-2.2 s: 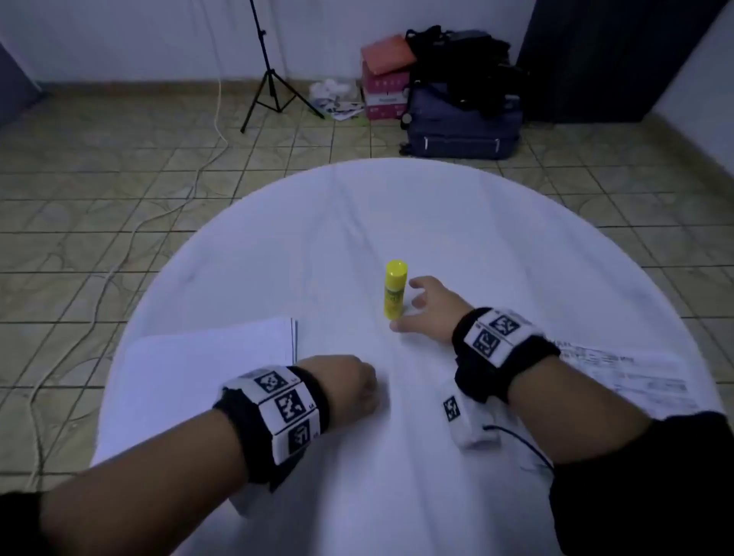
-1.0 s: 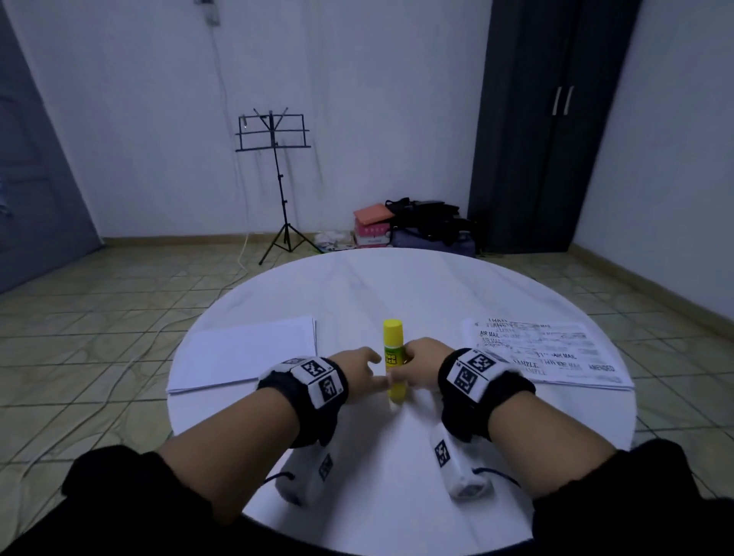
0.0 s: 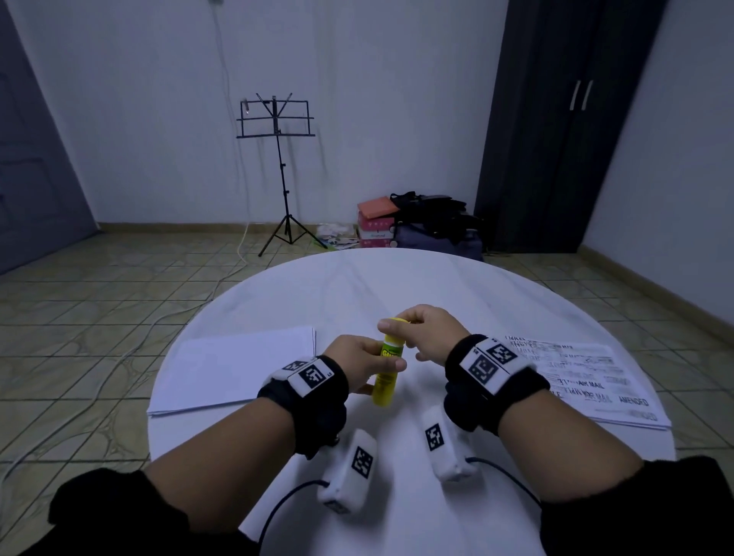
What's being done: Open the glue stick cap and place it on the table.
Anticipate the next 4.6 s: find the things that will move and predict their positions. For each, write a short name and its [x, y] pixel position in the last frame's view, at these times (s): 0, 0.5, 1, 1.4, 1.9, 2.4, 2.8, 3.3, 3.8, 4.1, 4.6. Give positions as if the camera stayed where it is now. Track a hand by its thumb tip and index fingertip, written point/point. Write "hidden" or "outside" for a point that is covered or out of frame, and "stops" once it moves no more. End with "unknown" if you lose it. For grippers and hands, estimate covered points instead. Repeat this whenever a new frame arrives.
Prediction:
yellow glue stick: [387, 369] [386, 373] [387, 372] [388, 377] [387, 363] [397, 339] [397, 339] [394, 334] [392, 336] [367, 356] [325, 381]
left hand: [403, 363]/[401, 358] [401, 369]/[399, 363] [405, 367]/[390, 365] [406, 372]/[387, 369] [402, 357]/[383, 353] [407, 328]/[405, 329] [409, 326]/[406, 328] [406, 322]/[403, 327] [404, 327]/[399, 328] [382, 357]/[368, 346] [341, 391]/[330, 380]
right hand: [379, 322]/[391, 323] [389, 330]/[392, 313] [398, 326]/[398, 316] [393, 327]/[394, 317] [404, 364]/[394, 355] [412, 360]/[408, 362] [430, 341]/[409, 375] [424, 339]/[404, 370] [424, 338]/[401, 375] [414, 377]/[417, 390] [502, 401]/[522, 393]

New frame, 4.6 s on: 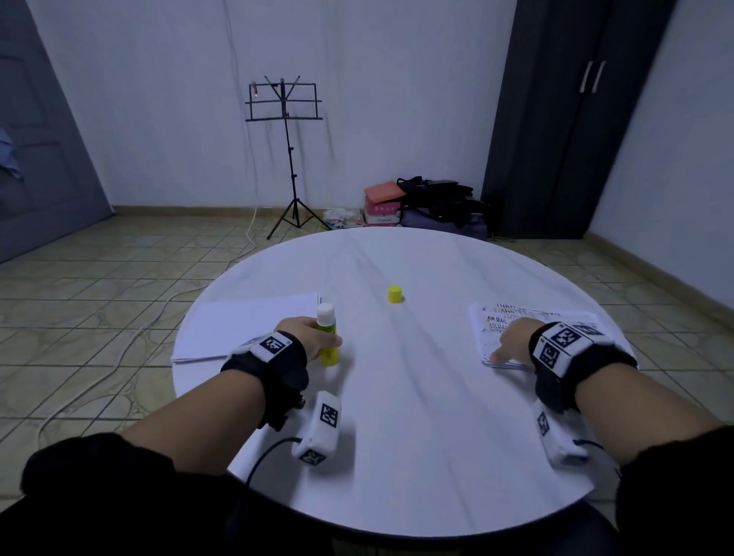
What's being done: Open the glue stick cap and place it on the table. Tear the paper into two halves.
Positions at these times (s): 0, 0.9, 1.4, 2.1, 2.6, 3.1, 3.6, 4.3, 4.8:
printed paper sheet: [539, 324] [539, 324] [539, 324] [556, 330] [556, 331] [558, 322] [558, 332] [557, 319] [552, 318]
left hand: [343, 344]/[333, 335] [459, 348]/[454, 350] [494, 323]/[491, 324] [498, 305]/[499, 310] [508, 299]/[497, 318] [496, 331]/[501, 326] [498, 340]/[499, 337] [494, 343]/[507, 333] [483, 341]/[493, 322]
right hand: [489, 358]/[509, 353] [484, 362]/[514, 356] [514, 342]/[519, 347] [521, 337]/[532, 343] [523, 331]/[534, 341] [526, 351]/[506, 349] [518, 368]/[506, 349] [549, 361]/[558, 346] unknown

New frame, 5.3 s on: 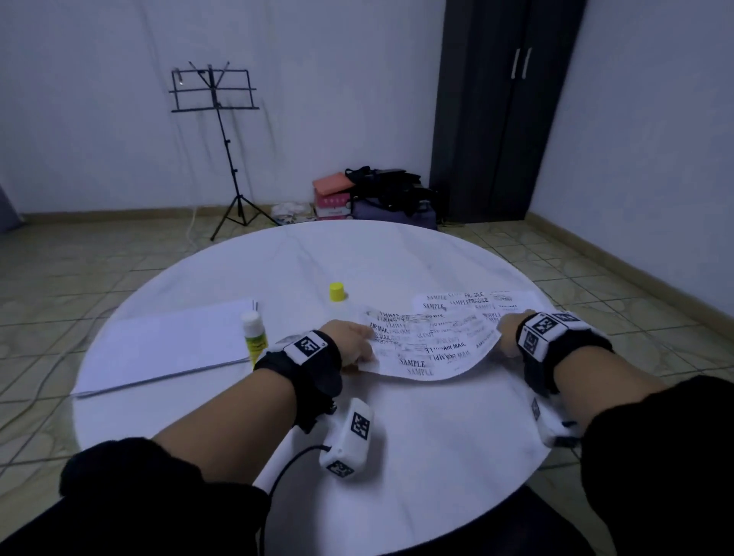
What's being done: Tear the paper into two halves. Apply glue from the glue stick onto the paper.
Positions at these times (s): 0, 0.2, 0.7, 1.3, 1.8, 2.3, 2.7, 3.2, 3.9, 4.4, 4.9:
yellow glue stick: [256, 340] [256, 340] [256, 340] [312, 303] [306, 336] [295, 340] [382, 333] [276, 383] [412, 390] [417, 363] [445, 346]
printed paper sheet: [429, 343] [406, 362] [349, 392] stops
left hand: [368, 362]/[376, 340] [339, 382]/[346, 358] [298, 415]/[304, 382] [278, 421]/[284, 389] [275, 413]/[285, 389] [260, 415]/[284, 385] [272, 436]/[279, 381] [278, 444]/[275, 385] [275, 447]/[290, 376] [274, 445]/[290, 370] [274, 445]/[289, 376]
right hand: [497, 339]/[506, 330] [504, 334]/[508, 340] [282, 359]/[292, 326] [307, 308]/[310, 314] [297, 334]/[312, 336] [283, 335]/[311, 337] [370, 326]/[394, 331] [256, 382]/[292, 379] [397, 381]/[419, 379] [402, 356]/[425, 357] [446, 354]/[442, 352]

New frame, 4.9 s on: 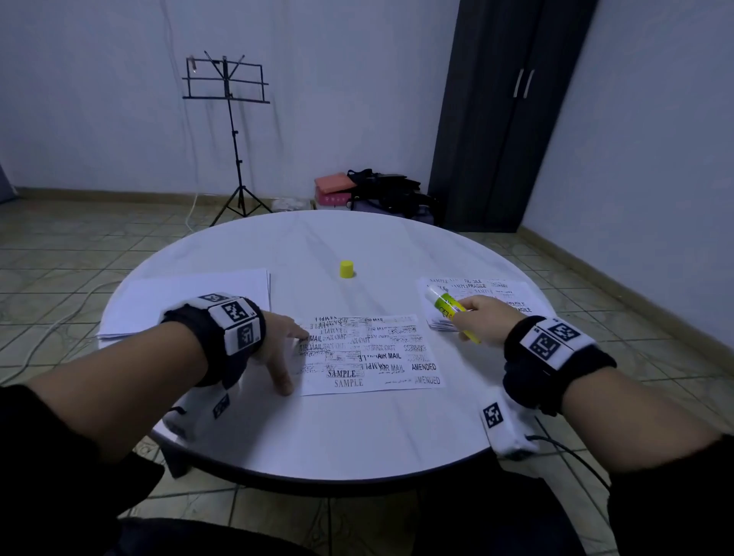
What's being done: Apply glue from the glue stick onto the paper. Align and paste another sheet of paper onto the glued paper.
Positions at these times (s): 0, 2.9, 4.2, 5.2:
yellow glue stick: [452, 312] [467, 313] stops
blank white paper sheet: [187, 298] [190, 296] [202, 282] [342, 298]
left hand: [291, 391]/[303, 336] [147, 284]/[135, 291] [179, 304]/[169, 311] [271, 313]/[277, 299]
right hand: [452, 320]/[448, 319] [243, 321]/[253, 317] [248, 263]/[252, 264] [392, 334]/[402, 320]

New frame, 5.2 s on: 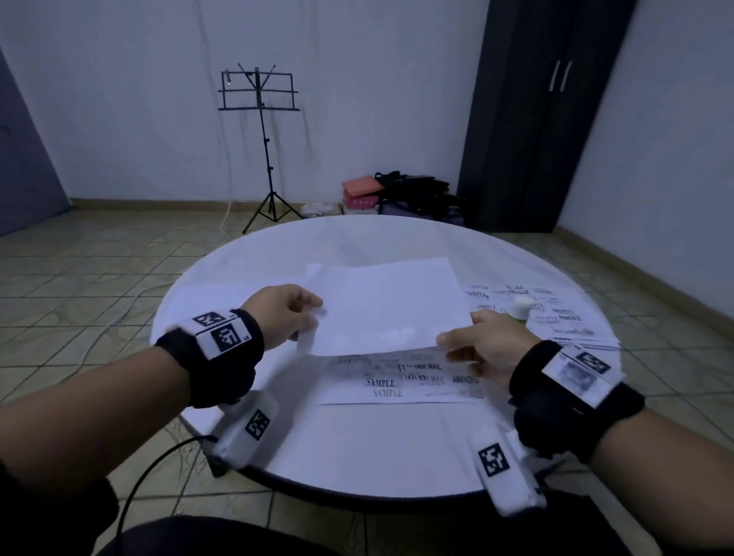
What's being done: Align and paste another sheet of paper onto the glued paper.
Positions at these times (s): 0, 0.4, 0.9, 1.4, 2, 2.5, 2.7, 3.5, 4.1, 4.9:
blank white paper sheet: [384, 307] [401, 337] [402, 359] [400, 358] [400, 359] [401, 358] [401, 358] [399, 359] [406, 381] [393, 365]
left hand: [313, 322]/[319, 308] [339, 370]/[348, 356] [333, 384]/[344, 374] [331, 383]/[342, 373] [333, 382]/[344, 373] [335, 381]/[347, 373] [334, 381]/[346, 374] [332, 381]/[343, 374] [460, 390]/[443, 335] [334, 412]/[334, 345]
right hand: [436, 345]/[445, 330] [467, 364]/[475, 364] [469, 393]/[475, 381] [480, 393]/[487, 378] [480, 393]/[482, 384] [473, 394]/[476, 380] [474, 394]/[476, 379] [475, 393]/[481, 362] [467, 388]/[465, 370] [462, 392]/[458, 388]

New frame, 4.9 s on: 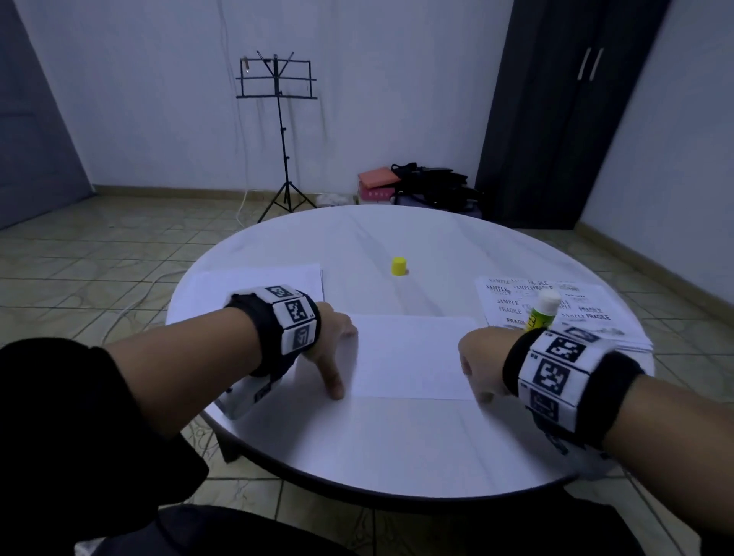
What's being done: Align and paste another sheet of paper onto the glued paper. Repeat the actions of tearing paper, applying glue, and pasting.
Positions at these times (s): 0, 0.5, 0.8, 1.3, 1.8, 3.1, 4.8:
blank white paper sheet: [407, 357] [407, 357] [407, 357] [407, 357] [407, 355] [397, 307] [430, 326]
left hand: [347, 403]/[348, 335] [341, 401]/[350, 334] [341, 398]/[349, 330] [353, 366]/[351, 298] [355, 337]/[355, 291] [355, 308]/[348, 287] unknown
right hand: [481, 389]/[476, 384] [373, 377]/[371, 326] [451, 375]/[441, 324] [494, 389]/[473, 355] [498, 375]/[478, 363] [448, 309]/[455, 307] unknown

